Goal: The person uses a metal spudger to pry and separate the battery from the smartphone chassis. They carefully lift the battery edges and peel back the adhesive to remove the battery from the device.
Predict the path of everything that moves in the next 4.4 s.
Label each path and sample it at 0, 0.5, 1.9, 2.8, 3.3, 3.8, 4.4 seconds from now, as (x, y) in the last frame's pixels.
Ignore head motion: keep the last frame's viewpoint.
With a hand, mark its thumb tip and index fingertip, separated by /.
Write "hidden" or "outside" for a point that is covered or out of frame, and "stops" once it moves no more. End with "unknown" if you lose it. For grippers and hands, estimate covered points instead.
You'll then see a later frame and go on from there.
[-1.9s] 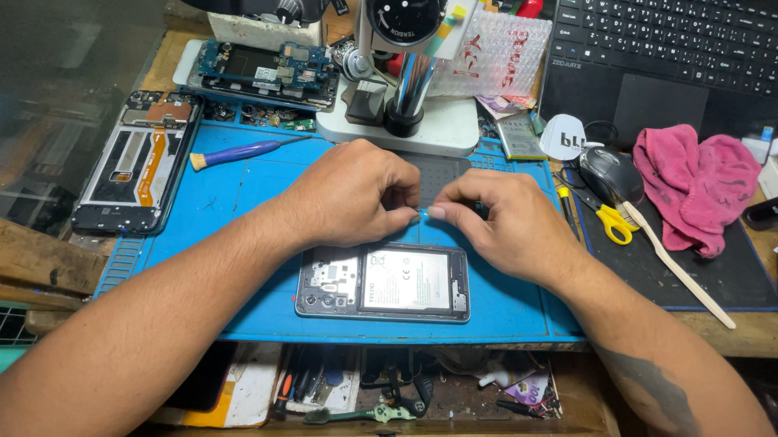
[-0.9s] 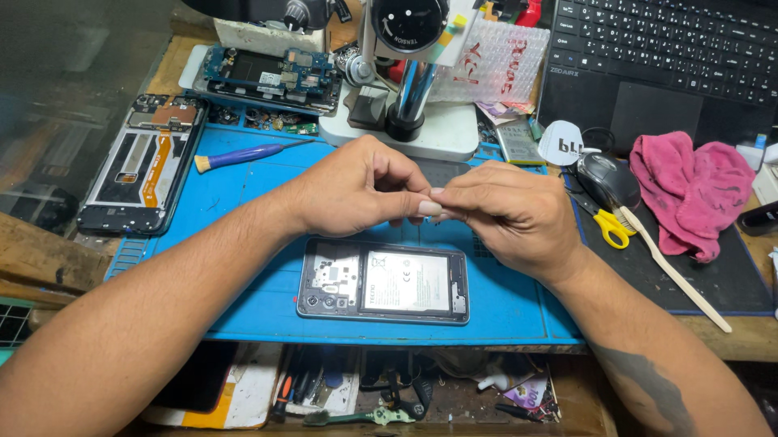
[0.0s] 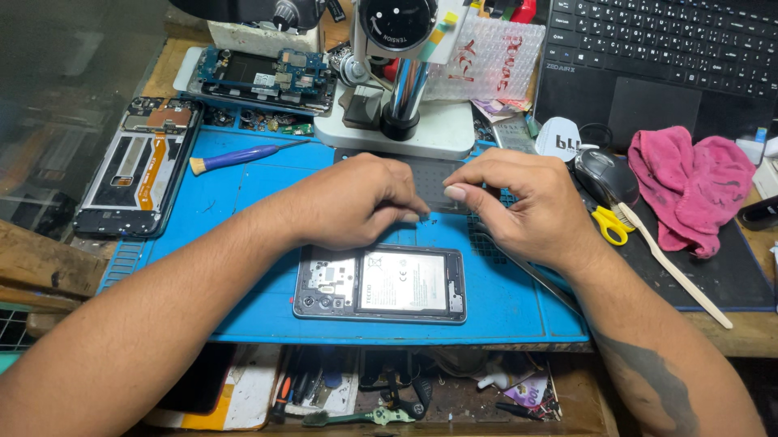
left hand: (410, 220)/(425, 215) (416, 228)/(415, 219) (443, 223)/(410, 207) (424, 206)/(414, 198) (416, 216)/(412, 203) (407, 227)/(396, 214) (390, 208)/(378, 198)
right hand: (454, 191)/(453, 185) (446, 191)/(450, 191) (437, 196)/(437, 211) (436, 202)/(439, 201) (431, 208)/(431, 204) (435, 206)/(434, 201) (430, 238)/(415, 226)

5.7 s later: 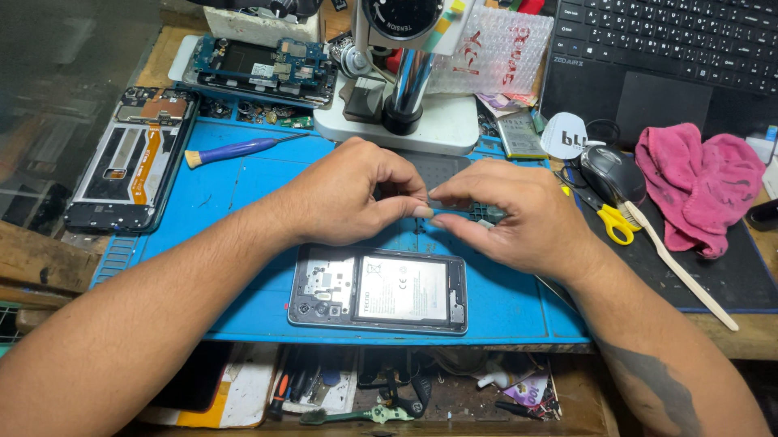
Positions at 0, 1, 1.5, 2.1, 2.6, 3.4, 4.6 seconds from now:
black precision screwdriver with yellow cap: (568, 195) (568, 195) (568, 195) (568, 195) (568, 195) (568, 195) (576, 215)
left hand: (422, 213)/(421, 204) (432, 213)/(432, 216) (430, 233)/(438, 224) (423, 175)/(434, 164) (455, 181)/(450, 147) (413, 148)/(413, 132) (379, 206)/(384, 196)
right hand: (439, 222)/(438, 198) (449, 210)/(447, 195) (469, 180)/(480, 174) (481, 161)/(477, 148) (459, 168)/(451, 159) (630, 312)/(616, 280) (567, 219)/(577, 193)

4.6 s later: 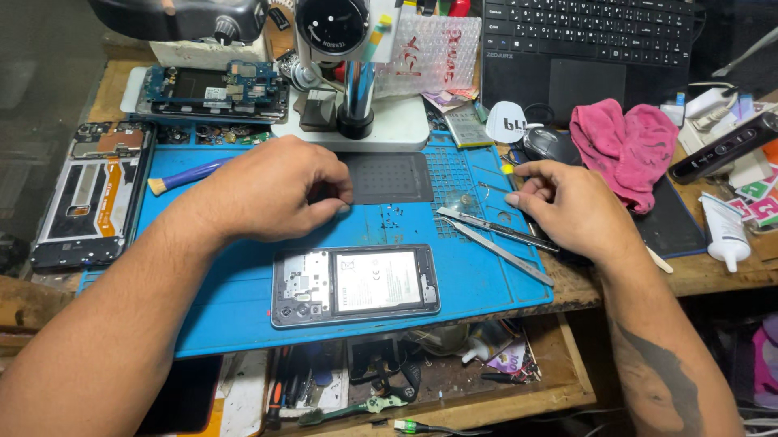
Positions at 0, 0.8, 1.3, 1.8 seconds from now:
black precision screwdriver with yellow cap: (521, 198) (457, 204) (458, 208) (449, 199)
left hand: (336, 211)/(340, 201) (350, 223)/(356, 216) (399, 248)/(405, 225) (384, 223)/(377, 212)
right hand: (512, 201)/(518, 177) (458, 211)/(469, 181) (458, 220)/(475, 187) (449, 209)/(468, 176)

